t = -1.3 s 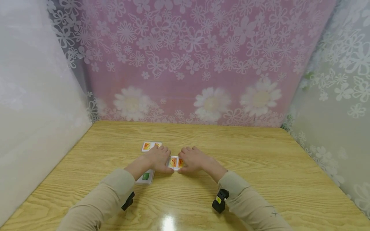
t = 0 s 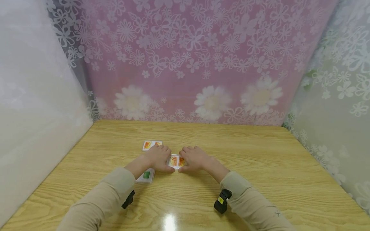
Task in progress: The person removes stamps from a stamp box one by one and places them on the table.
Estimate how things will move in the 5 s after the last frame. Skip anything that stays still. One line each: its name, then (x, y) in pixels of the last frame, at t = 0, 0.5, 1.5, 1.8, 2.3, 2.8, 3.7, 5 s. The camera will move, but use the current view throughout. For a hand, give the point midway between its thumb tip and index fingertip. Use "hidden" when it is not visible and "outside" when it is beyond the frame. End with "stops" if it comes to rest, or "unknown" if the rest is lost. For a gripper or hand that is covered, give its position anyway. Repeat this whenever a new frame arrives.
clear plastic box lid: (177, 161) (177, 161) (184, 156) (193, 155) (202, 158) (208, 163) (206, 166) (207, 166)
right hand: (183, 162) (183, 162) (192, 155) (201, 155) (210, 157) (215, 163) (213, 167) (199, 153)

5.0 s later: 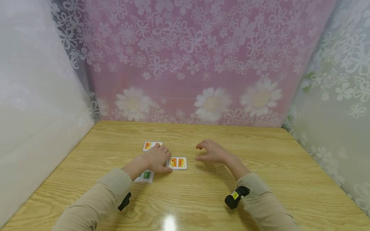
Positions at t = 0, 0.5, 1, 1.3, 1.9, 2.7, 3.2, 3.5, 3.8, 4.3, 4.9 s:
right hand: (199, 153) (192, 152) (187, 156) (186, 158) (185, 160) (185, 161) (185, 160) (186, 160) (186, 160) (187, 157) (190, 154)

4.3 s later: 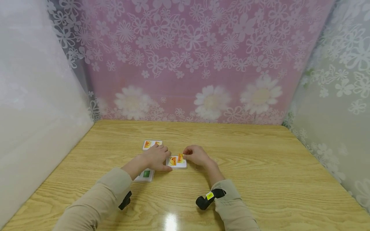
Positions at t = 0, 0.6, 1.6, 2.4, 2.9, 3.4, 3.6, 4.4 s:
orange and yellow stamp: (181, 158) (183, 156) (183, 149) (183, 150) (184, 151) (183, 152) (183, 151) hidden
right hand: (187, 156) (190, 153) (191, 147) (190, 149) (190, 149) (191, 146) (189, 144) (175, 156)

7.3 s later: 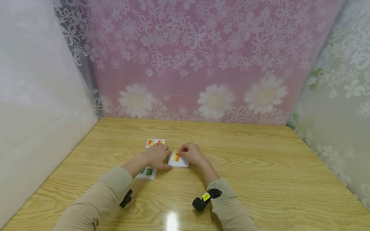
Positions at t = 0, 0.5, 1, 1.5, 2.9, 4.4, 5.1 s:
orange and yellow stamp: (176, 156) (176, 156) (177, 153) (179, 148) (174, 149) stops
right hand: (184, 154) (184, 154) (184, 151) (186, 146) (183, 147) (183, 148) (184, 144)

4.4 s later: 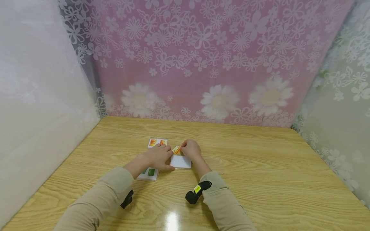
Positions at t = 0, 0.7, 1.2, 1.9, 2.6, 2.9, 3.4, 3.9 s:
left hand: (177, 162) (177, 162) (180, 157) (190, 153) (205, 157) (209, 161) (210, 164) (210, 165)
right hand: (185, 149) (187, 145) (194, 139) (207, 142) (221, 152) (223, 159) (222, 167) (221, 167)

